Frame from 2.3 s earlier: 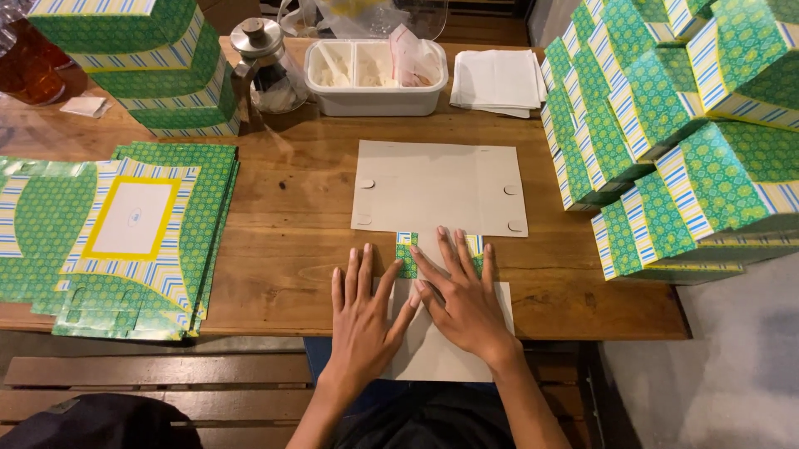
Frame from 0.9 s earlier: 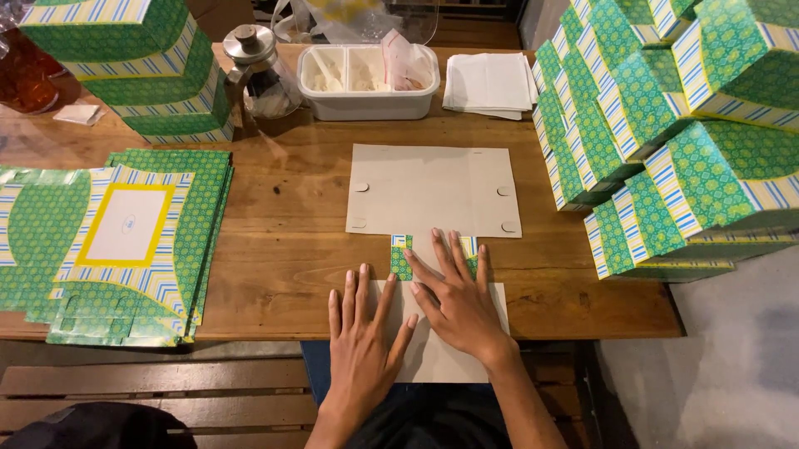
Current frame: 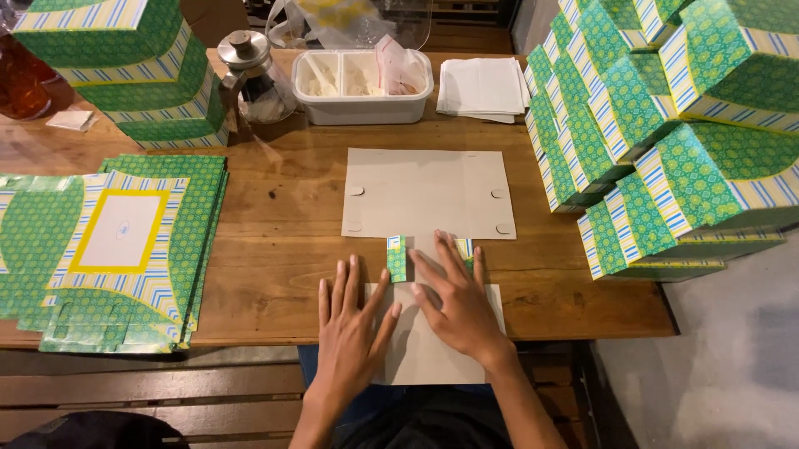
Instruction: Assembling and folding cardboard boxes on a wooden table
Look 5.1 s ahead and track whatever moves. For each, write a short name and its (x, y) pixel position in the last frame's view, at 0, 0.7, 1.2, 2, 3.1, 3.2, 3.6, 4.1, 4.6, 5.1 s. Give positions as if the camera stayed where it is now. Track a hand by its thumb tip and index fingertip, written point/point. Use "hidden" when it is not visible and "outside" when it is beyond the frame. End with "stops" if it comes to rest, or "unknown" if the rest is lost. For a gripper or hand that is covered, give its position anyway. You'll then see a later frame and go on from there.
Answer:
green patterned cardboard box blank: (429, 258) (431, 259) (417, 263) (410, 268) stops
left hand: (398, 307)/(388, 266) (379, 310)/(384, 287) (375, 313)/(382, 282) (350, 275)/(296, 243) (471, 320)/(451, 260) (471, 319)/(450, 261) (466, 315)/(448, 269) (467, 315)/(451, 281) stops
right hand: (414, 286)/(409, 250) (397, 266)/(403, 269) (468, 270)/(464, 279) (473, 259)/(472, 267) (465, 270)/(462, 256) (462, 271)/(462, 245) (462, 310)/(454, 275) (455, 279)/(447, 249) (444, 248)/(439, 217) (463, 308)/(454, 269)

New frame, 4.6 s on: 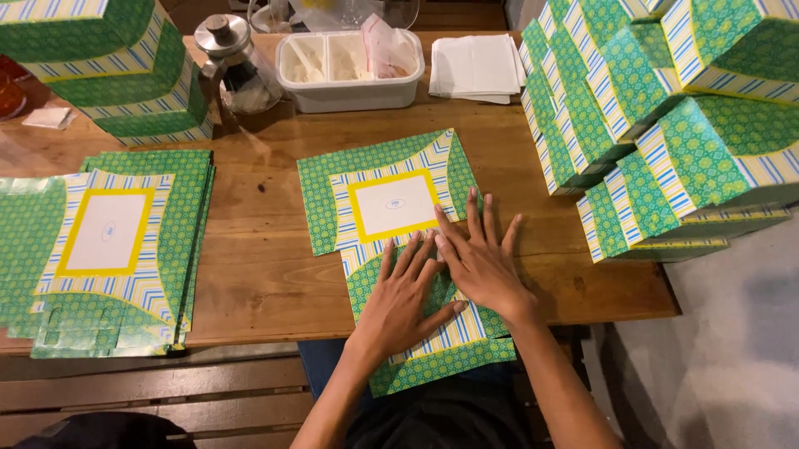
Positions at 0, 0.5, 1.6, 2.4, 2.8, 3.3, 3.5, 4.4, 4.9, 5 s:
left hand: (469, 305)/(444, 272) (464, 305)/(445, 272) (467, 306)/(450, 253) (464, 308)/(447, 271) (462, 305)/(450, 260) (440, 307)/(438, 264) (396, 285)/(401, 267) (374, 286)/(339, 257) (384, 279)/(339, 252) (383, 279)/(341, 253)
right hand: (440, 237)/(434, 205) (461, 298)/(451, 258) (443, 244)/(435, 209) (465, 305)/(456, 264) (441, 254)/(435, 218) (434, 290)/(435, 248) (407, 284)/(422, 231) (399, 281)/(414, 233) stops

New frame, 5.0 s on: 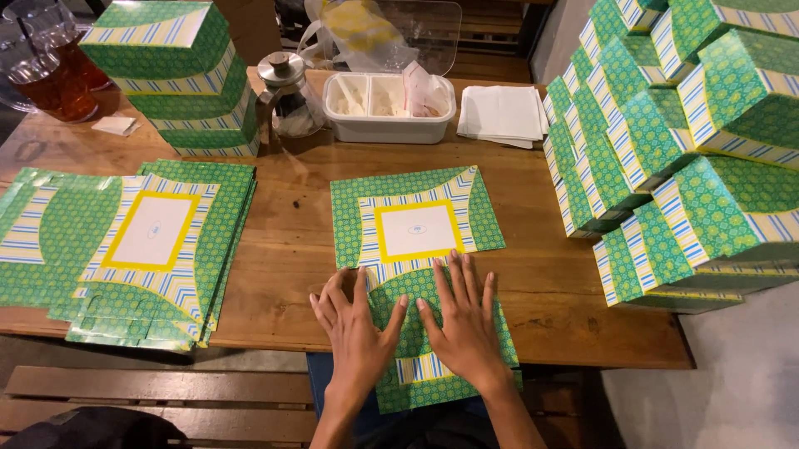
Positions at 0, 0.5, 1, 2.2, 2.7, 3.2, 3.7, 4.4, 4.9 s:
green patterned cardboard box blank: (422, 282) (422, 283) (424, 285) (450, 310) (449, 310) (444, 290) (438, 282) stops
left hand: (404, 299)/(366, 271) (395, 291)/(359, 270) (387, 289)/(355, 250) (437, 383)/(409, 330) (412, 378)/(391, 345) (402, 338)/(369, 293) (413, 323)/(398, 282) (432, 347)/(415, 292) (417, 306)/(405, 263)
right hand: (419, 304)/(437, 259) (420, 304)/(438, 260) (420, 304)/(437, 259) (447, 333)/(462, 290) (448, 334)/(463, 291) (441, 306)/(445, 273) (427, 306)/(437, 266) (422, 301)/(412, 269) (418, 307)/(411, 272)

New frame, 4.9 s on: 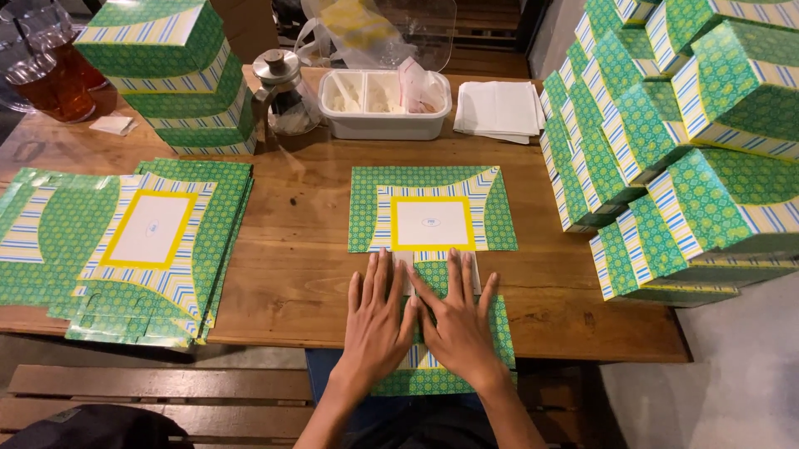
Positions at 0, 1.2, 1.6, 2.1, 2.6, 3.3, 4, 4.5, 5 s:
left hand: (414, 301)/(401, 258) (416, 328)/(402, 283) (416, 295)/(400, 252) (418, 290)/(401, 247) (420, 341)/(401, 292) (413, 290)/(398, 251) (415, 310)/(404, 268) (411, 295)/(392, 275) (374, 282)/(377, 272)
right hand: (415, 302)/(407, 267) (415, 302)/(409, 267) (418, 303)/(410, 266) (417, 303)/(409, 270) (415, 302)/(410, 266) (416, 301)/(409, 267) (416, 304)/(412, 267) (454, 284)/(475, 241) (514, 269)/(508, 252)

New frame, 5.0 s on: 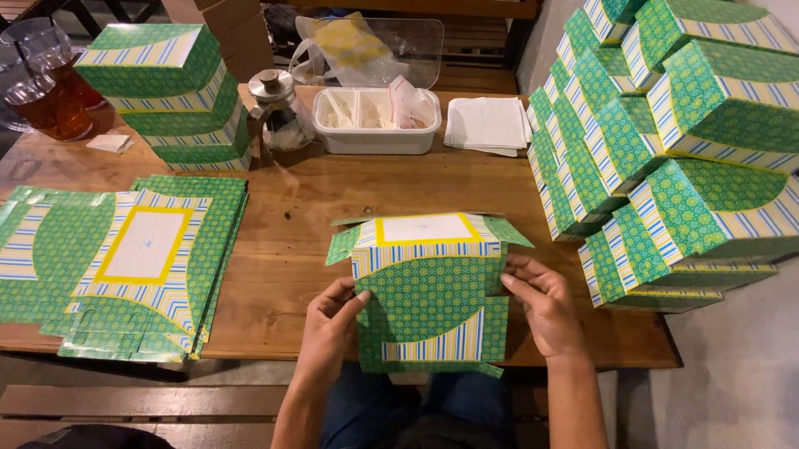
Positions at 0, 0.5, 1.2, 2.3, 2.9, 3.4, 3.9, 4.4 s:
green patterned cardboard box blank: (428, 281) (423, 278) (387, 249) (417, 261) (406, 291) (396, 293) (422, 304) (423, 304)
left hand: (367, 293)/(370, 284) (341, 269)/(367, 257) (342, 228)/(358, 236) (450, 326)/(438, 281) (451, 313)/(445, 293) (417, 286)/(415, 247) (439, 286)/(423, 234) (442, 275)/(445, 243)
right hand: (503, 278)/(497, 261) (510, 269)/(511, 267) (492, 252)/(484, 233) (526, 290)/(516, 282) (492, 280)/(523, 235) (432, 301)/(451, 251) (450, 286)/(437, 250) (442, 304)/(445, 269)

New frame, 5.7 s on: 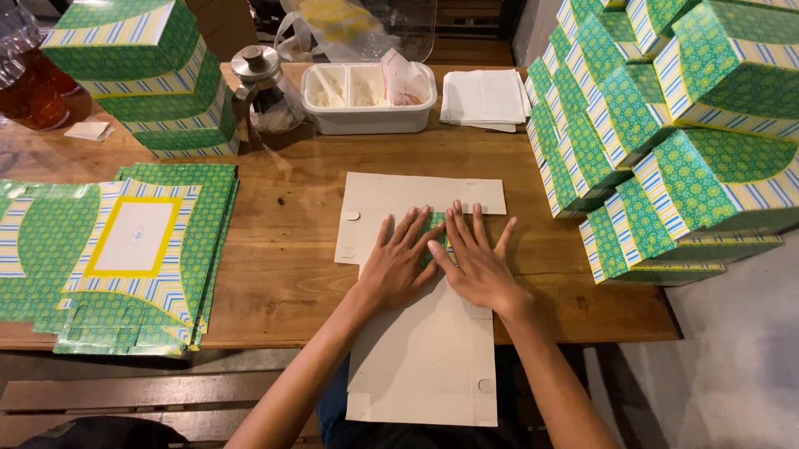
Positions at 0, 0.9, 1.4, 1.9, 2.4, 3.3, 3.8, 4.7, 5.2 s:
left hand: (439, 263)/(443, 226) (439, 262)/(446, 228) (439, 262)/(444, 229) (439, 264)/(445, 229) (442, 264)/(445, 227) (441, 260)/(445, 226) (442, 260)/(441, 225) (441, 263)/(438, 224) (388, 244)/(391, 203)
right hand: (429, 242)/(447, 213) (437, 276)/(449, 243) (433, 226)/(449, 201) (435, 256)/(452, 226) (445, 304)/(452, 260) (436, 237)/(446, 211) (432, 241)/(447, 213) (428, 240)/(441, 221) (416, 230)/(431, 202)

